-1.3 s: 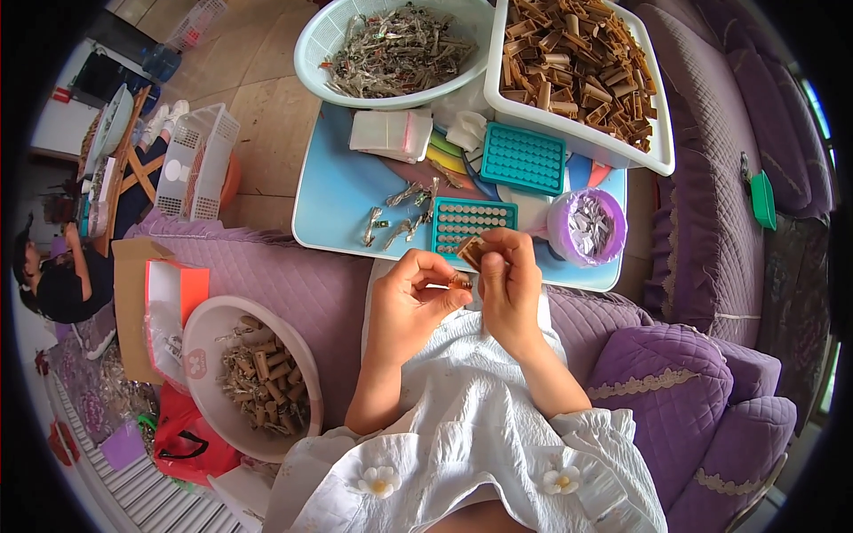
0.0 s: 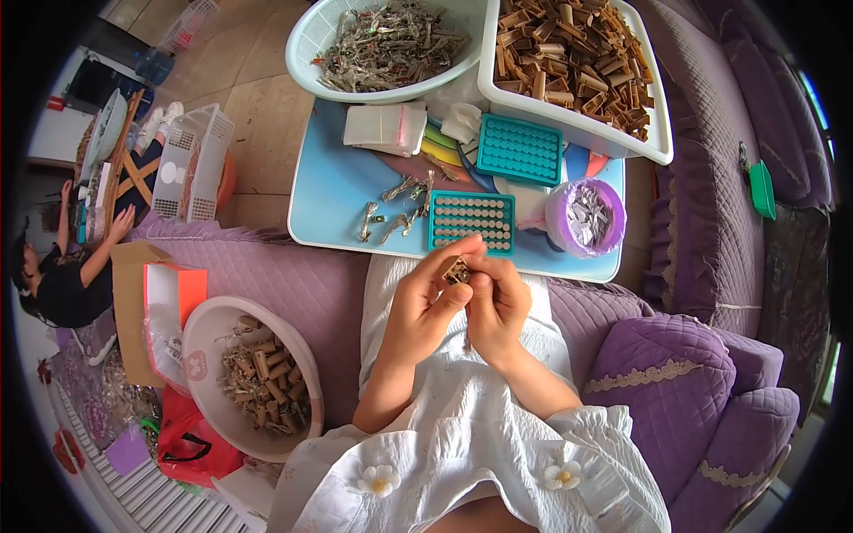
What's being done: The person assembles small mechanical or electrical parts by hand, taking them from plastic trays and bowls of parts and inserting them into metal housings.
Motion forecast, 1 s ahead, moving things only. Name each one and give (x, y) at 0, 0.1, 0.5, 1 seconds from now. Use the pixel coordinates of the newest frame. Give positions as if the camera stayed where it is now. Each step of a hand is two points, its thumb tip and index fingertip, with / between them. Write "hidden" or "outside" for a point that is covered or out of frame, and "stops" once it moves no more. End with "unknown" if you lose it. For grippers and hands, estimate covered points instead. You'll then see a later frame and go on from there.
brown rectangular housing: (457, 272) (456, 269) (426, 256) (430, 264)
small wired metal component: (456, 276) (455, 273) (419, 253) (427, 264)
left hand: (472, 288)/(468, 237) (469, 285)/(474, 245) (423, 255)/(435, 236) (414, 261)/(428, 242)
right hand: (469, 271)/(468, 263) (469, 271)/(467, 266) (443, 277)/(449, 254) (457, 280)/(461, 254)

